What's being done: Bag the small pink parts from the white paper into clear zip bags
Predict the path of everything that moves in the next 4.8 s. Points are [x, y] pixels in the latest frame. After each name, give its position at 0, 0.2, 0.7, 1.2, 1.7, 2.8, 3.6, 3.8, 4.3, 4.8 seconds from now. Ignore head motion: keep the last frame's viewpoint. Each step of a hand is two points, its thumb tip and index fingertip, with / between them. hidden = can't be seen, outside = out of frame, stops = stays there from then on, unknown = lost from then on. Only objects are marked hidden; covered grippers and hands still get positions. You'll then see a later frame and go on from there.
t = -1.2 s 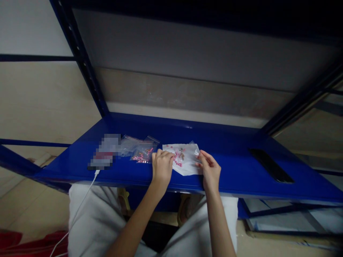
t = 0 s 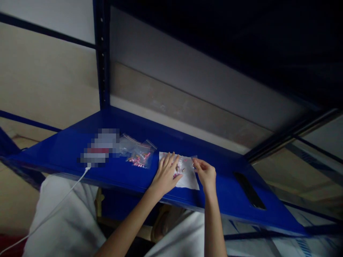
clear zip bag: [189, 166] [186, 164] [184, 165] [182, 167] [182, 165] [185, 161] [181, 163] [182, 163] [182, 165] [186, 159]
left hand: [182, 176]/[181, 156] [181, 174]/[181, 160] [181, 173]/[180, 159] [182, 175]/[182, 158] [180, 174]/[180, 158] [179, 172]/[177, 160] [179, 172]/[177, 161] [178, 172]/[178, 161] [174, 166]/[174, 164] [175, 166]/[175, 167]
right hand: [194, 160]/[192, 160] [190, 159]/[191, 156] [188, 157]/[186, 157] [184, 161]/[184, 160] [186, 158]/[187, 157] [181, 164]/[184, 155] [182, 164]/[182, 164] [183, 164]/[182, 163] [180, 166]/[175, 162] [181, 165]/[181, 166]

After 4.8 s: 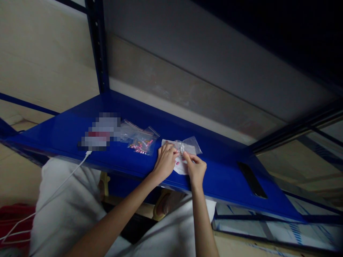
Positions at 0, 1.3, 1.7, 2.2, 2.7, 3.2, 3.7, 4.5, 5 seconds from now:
clear zip bag: [190, 147] [189, 153] [186, 151] [192, 147] [192, 146] [190, 149] [185, 159] [183, 161] [182, 165]
left hand: [178, 154]/[178, 155] [179, 156]/[179, 155] [178, 155]/[180, 153] [177, 154]/[179, 153] [176, 153]/[178, 151] [181, 155]/[184, 154] [181, 156]/[182, 155] [185, 158]/[185, 150] [181, 153]/[180, 151]
right hand: [185, 153]/[184, 155] [186, 153]/[187, 153] [186, 153]/[186, 153] [188, 153]/[186, 153] [187, 152]/[186, 153] [188, 156]/[186, 166] [187, 155]/[186, 150] [190, 154]/[187, 153] [187, 155]/[185, 154]

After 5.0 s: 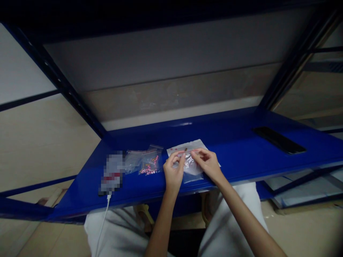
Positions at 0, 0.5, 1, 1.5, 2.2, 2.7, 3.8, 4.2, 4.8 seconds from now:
clear zip bag: [191, 166] [192, 168] [191, 167] [192, 170] [191, 170] [175, 178] [152, 155] [153, 157] hidden
clear zip bag: hidden hidden hidden hidden hidden hidden hidden [133, 160] [142, 161]
left hand: [185, 156]/[184, 153] [182, 156]/[184, 159] [184, 156]/[186, 159] [185, 157]/[188, 159] [184, 157]/[191, 161] [166, 165]/[172, 168] [140, 159]/[137, 151] [136, 167]/[139, 161] [129, 170]/[133, 169]
right hand: [191, 154]/[190, 154] [191, 154]/[190, 157] [190, 156]/[191, 157] [190, 157]/[193, 161] [192, 155]/[197, 162] [175, 159]/[179, 165] [156, 142]/[155, 145] [152, 153]/[158, 141] [152, 163]/[154, 147]

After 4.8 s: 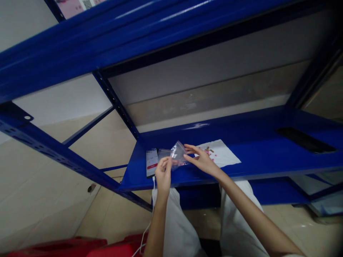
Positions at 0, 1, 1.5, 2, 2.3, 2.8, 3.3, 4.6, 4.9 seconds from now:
clear zip bag: [178, 154] [201, 205] [214, 235] [204, 221] [210, 225] [224, 219] [231, 195] [202, 188] [204, 182]
right hand: [185, 156]/[184, 145] [203, 217]/[203, 217] [209, 229]/[208, 233] [214, 221]/[206, 208] [216, 226]/[210, 211] [230, 222]/[223, 220] [225, 203]/[229, 206] [208, 186]/[208, 187] [211, 190]/[206, 180]

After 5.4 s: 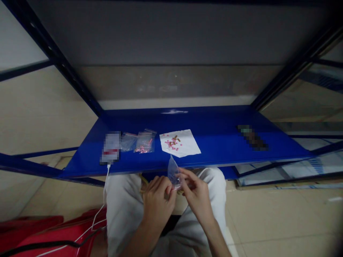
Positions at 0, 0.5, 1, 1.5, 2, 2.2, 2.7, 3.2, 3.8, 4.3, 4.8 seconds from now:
clear zip bag: [174, 173] [186, 188] [163, 185] [155, 196] [161, 190] [161, 188] [165, 192] [160, 204] [155, 206] [160, 200] [159, 203]
left hand: [168, 186]/[169, 195] [182, 185]/[176, 170] [155, 184]/[156, 187] [148, 182]/[151, 187] [158, 182]/[161, 185] [158, 180]/[162, 182] [162, 182]/[162, 178] [156, 187]/[158, 185] [145, 189]/[150, 184] [150, 185]/[155, 182] [151, 191]/[160, 188]
right hand: [179, 177]/[176, 169] [188, 181]/[180, 179] [170, 178]/[168, 173] [156, 190]/[156, 182] [165, 183]/[164, 185] [165, 186]/[162, 181] [167, 180]/[165, 179] [163, 182]/[163, 183] [159, 186]/[157, 183] [161, 190]/[161, 189] [161, 189]/[159, 191]

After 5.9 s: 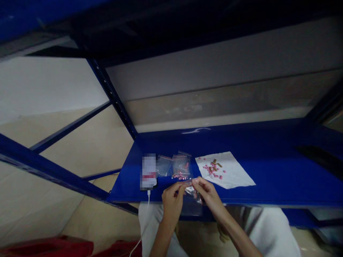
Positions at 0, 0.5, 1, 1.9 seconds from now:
clear zip bag: [191, 199] [194, 207] [190, 212] [196, 219]
left hand: [184, 183]/[190, 186] [185, 188]/[189, 191] [180, 196]/[186, 197] [186, 203]/[190, 201]
right hand: [193, 181]/[196, 190] [188, 186]/[192, 191] [188, 191]/[192, 196] [192, 201]/[192, 202]

